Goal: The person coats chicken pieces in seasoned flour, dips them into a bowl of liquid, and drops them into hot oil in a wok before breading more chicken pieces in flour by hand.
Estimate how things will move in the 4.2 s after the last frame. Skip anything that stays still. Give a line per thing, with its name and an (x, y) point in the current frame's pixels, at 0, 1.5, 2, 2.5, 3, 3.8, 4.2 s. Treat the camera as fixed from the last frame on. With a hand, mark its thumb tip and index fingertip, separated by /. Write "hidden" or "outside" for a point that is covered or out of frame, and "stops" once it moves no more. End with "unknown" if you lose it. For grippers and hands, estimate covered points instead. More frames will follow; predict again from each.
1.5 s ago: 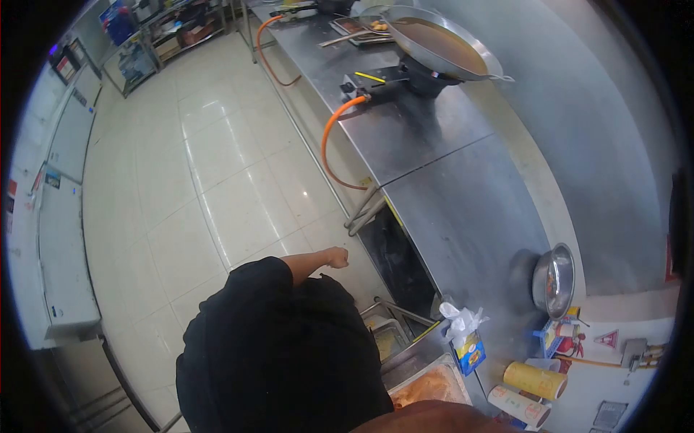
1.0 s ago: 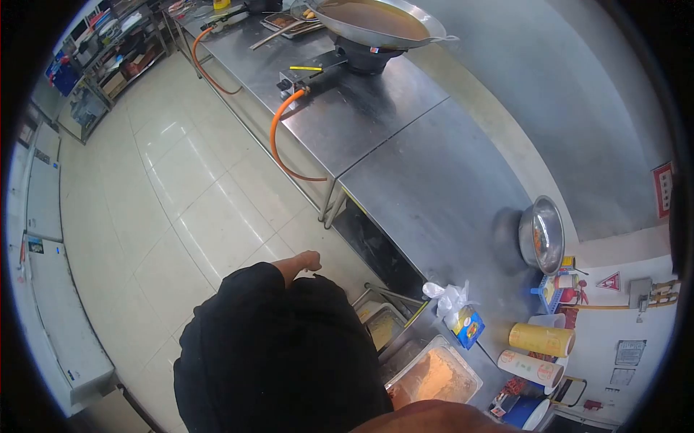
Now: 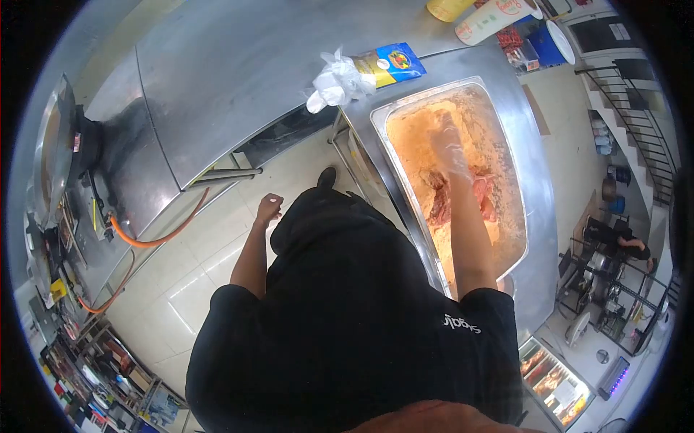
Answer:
left hand: (282, 198)/(280, 200) (214, 377)/(217, 375) (219, 382)/(224, 380) (173, 388)/(175, 384) (154, 404)/(156, 404) (124, 395)/(126, 393) (109, 395)/(109, 395)
right hand: (430, 123)/(438, 112) (134, 352)/(136, 354) (100, 359)/(101, 359) (107, 393)/(108, 393) (99, 369)/(100, 369) (89, 379)/(89, 379) (86, 378)/(87, 378)

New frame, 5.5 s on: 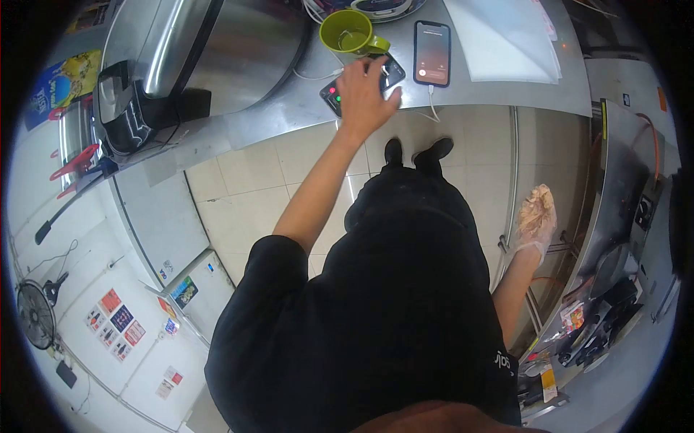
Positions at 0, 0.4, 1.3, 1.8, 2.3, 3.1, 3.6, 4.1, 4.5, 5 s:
blue smartphone: (432, 53) (439, 48) (440, 52) (461, 66) (479, 86) (489, 79) (488, 76) (441, 61) stops
black smartphone: (362, 86) (372, 77) (372, 77) (372, 77) (372, 77) (372, 77) (372, 77) (372, 77) (375, 86) (330, 93)
left hand: (398, 92)/(384, 59) (456, 63)/(432, 27) (452, 34)/(427, 18) (447, 47)/(458, 36) (459, 59)/(468, 50) (462, 58)/(461, 39) (499, 92)/(485, 37) (429, 77)/(408, 46) (370, 110)/(351, 68) (312, 104)/(287, 89)
right hand: (548, 193)/(543, 189) (556, 206)/(551, 198) (556, 183)/(550, 172) (573, 182)/(567, 172) (563, 171)/(559, 164) (559, 143)/(551, 136) (561, 150)/(557, 142) (559, 170)/(554, 164) (551, 180)/(549, 173) (502, 234)/(503, 227)

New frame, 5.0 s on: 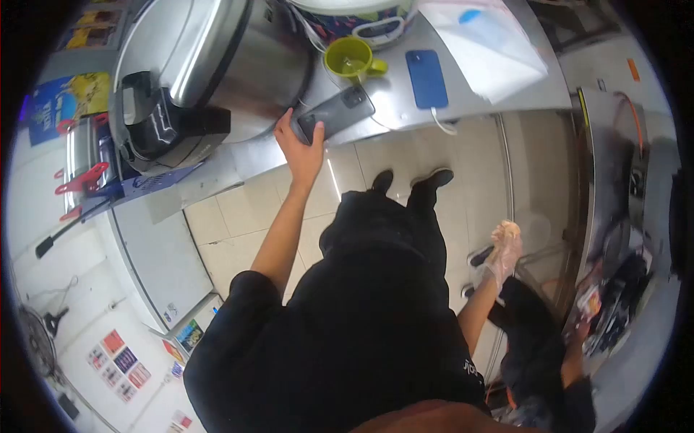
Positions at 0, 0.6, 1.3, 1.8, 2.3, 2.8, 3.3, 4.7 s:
black smartphone: (335, 114) (409, 178) hidden hidden hidden hidden hidden hidden
left hand: (319, 126)/(294, 113) (458, 280)/(471, 273) (447, 342)/(453, 333) (427, 428)/(429, 427) (452, 404)/(452, 401) outside outside/(470, 432) outside
right hand: (508, 229)/(508, 223) (434, 378)/(434, 369) (371, 427)/(372, 424) (364, 398)/(365, 398) outside outside outside outside

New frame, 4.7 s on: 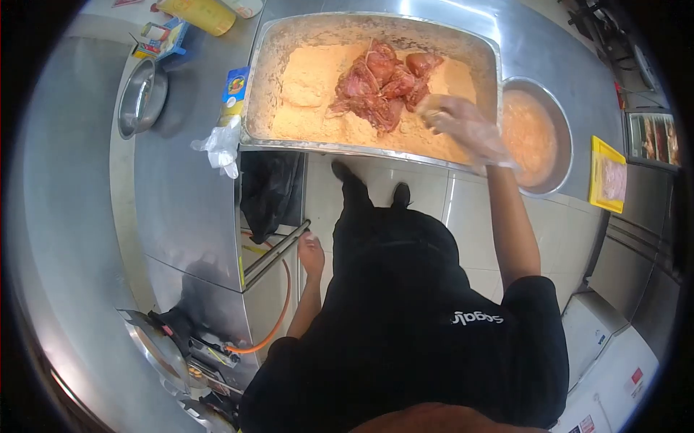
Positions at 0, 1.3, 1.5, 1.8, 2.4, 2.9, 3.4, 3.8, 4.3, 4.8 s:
flour-coated chicken piece: (304, 91) (293, 104) (282, 80) (265, 94) (279, 86) (304, 85) (288, 88) (282, 86) (278, 91) (280, 82)
left hand: (312, 236)/(307, 233) (251, 102)/(244, 99) stops
right hand: (432, 118)/(426, 115) (301, 111)/(298, 99) (288, 87)/(292, 77) (283, 75)/(286, 58) (287, 99)/(290, 85) (317, 96)/(315, 84) (290, 101)/(284, 87) (282, 93)/(285, 80) (282, 90)/(269, 92) (294, 90)/(290, 77)

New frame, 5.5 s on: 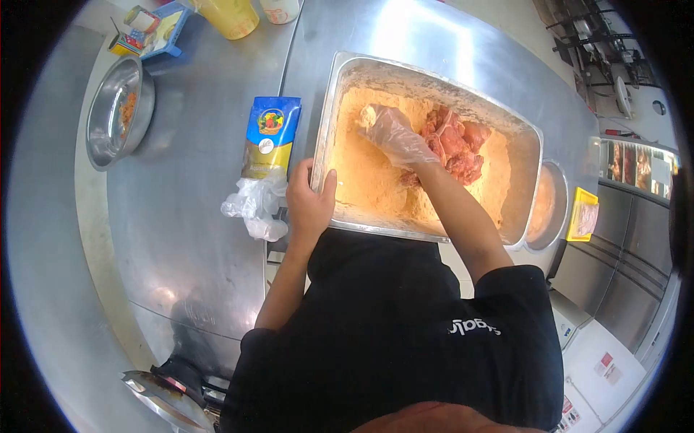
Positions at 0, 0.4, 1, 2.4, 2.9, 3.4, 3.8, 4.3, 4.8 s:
flour-coated chicken piece: (369, 117) (356, 143) (349, 182) (351, 180) (357, 166) (360, 177) (352, 162) (362, 137) (403, 136)
right hand: (364, 131)/(374, 109) (357, 112)/(370, 97) (347, 203)/(343, 187) (337, 199)/(338, 184) (365, 171)/(359, 152) (370, 188)/(361, 166) (346, 185)/(341, 161) (359, 148)/(358, 132) (394, 149)/(389, 139)

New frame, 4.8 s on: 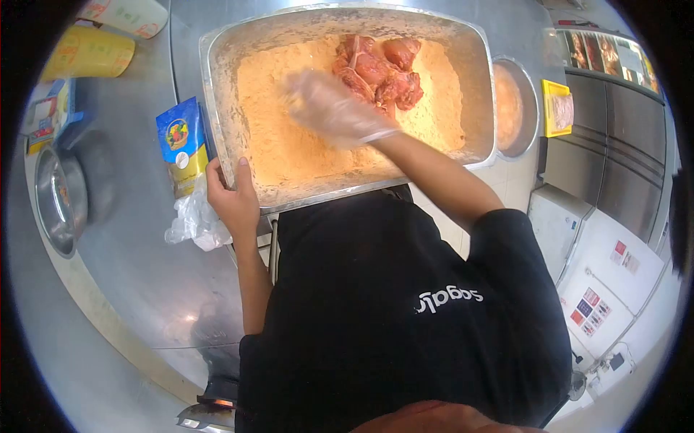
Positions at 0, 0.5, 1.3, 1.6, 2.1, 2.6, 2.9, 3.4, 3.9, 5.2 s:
flour-coated chicken piece: (295, 91) (436, 106) (430, 134) (456, 96) (426, 124) (449, 112) (456, 117) (453, 101) (471, 79) hidden
left hand: (242, 160)/(231, 157) (244, 156)/(234, 154) (237, 152)/(227, 155) (238, 153)/(228, 154) (238, 152)/(230, 156) (237, 153)/(228, 156) (238, 153)/(225, 153) (237, 156)/(224, 159) (236, 156)/(226, 157) (350, 302)/(339, 303)
right hand: (298, 106)/(290, 97) (439, 76)/(441, 66) (430, 119)/(432, 100) (455, 93)/(454, 72) (427, 116)/(430, 100) (456, 102)/(456, 81) (465, 115)/(460, 102) (461, 100)/(455, 87) (479, 84)/(476, 75) (476, 124)/(472, 113)

